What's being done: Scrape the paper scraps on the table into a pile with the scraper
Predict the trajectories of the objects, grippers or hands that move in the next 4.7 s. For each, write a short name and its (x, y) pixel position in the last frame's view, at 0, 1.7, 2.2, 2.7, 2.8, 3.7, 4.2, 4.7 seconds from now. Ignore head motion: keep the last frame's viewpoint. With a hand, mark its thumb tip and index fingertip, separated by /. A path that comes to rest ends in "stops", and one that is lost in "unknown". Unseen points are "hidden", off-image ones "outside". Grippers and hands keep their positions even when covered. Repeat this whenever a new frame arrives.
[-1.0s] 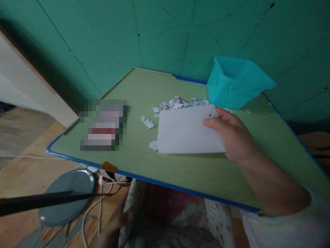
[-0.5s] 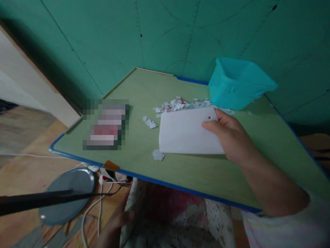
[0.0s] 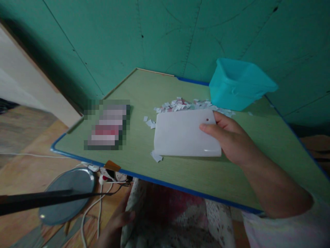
white plastic scraper: (187, 134) (218, 107) (200, 121) (199, 125) (195, 130) (183, 144) (177, 148) (187, 125)
pile of paper scraps: (183, 109) (184, 115) (173, 109) (180, 105) (185, 106) (191, 110) stops
right hand: (201, 123)/(195, 119) (229, 102)/(227, 102) (216, 111)/(213, 110) (210, 117)/(206, 115) (207, 120)/(203, 119) (193, 132)/(189, 131) (187, 136)/(184, 134) (203, 118)/(198, 114)

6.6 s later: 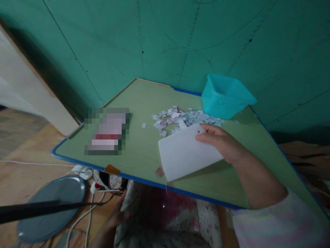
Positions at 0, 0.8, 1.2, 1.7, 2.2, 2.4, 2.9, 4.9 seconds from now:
white plastic scraper: (189, 152) (184, 145) (184, 152) (185, 150) (183, 154) (182, 157) (183, 150) (160, 158)
right hand: (196, 136)/(193, 134) (193, 134)/(189, 131) (191, 139)/(187, 137) (192, 137)/(187, 135) (190, 141)/(185, 139) (189, 142)/(185, 140) (191, 137)/(187, 136) (175, 159)/(175, 152)

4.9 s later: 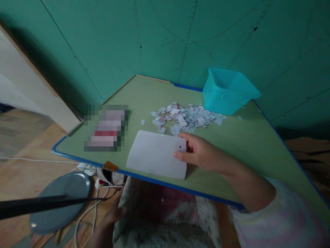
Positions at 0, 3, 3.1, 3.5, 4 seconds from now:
white plastic scraper: (158, 154) (191, 127) (194, 126) stops
pile of paper scraps: (186, 118) (166, 115) stops
right hand: (173, 156)/(174, 148) (203, 120)/(201, 119) stops

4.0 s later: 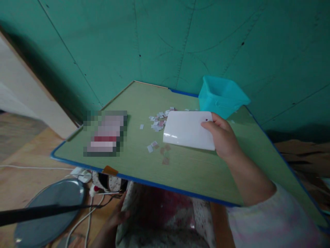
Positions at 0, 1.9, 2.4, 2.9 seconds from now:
white plastic scraper: (190, 130) (183, 130) (177, 136) (189, 128)
pile of paper scraps: (164, 120) (160, 119) (174, 115) (160, 122)
right hand: (200, 124)/(198, 122) (194, 126)/(192, 124) (189, 131)/(185, 128) (201, 122)/(197, 118)

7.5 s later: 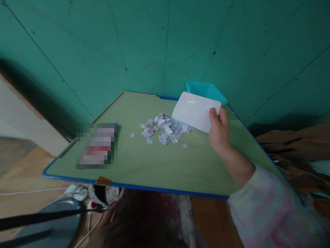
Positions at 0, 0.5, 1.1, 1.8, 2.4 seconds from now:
white plastic scraper: (196, 112) (190, 117) (189, 119) stops
left hand: (129, 235)/(140, 220) (133, 243)/(151, 232) (138, 207)/(147, 186) outside/(146, 229) outside
right hand: (213, 108)/(208, 111) (205, 113)/(201, 115) (204, 115)/(200, 119) (203, 115)/(199, 121) (202, 116)/(199, 122)

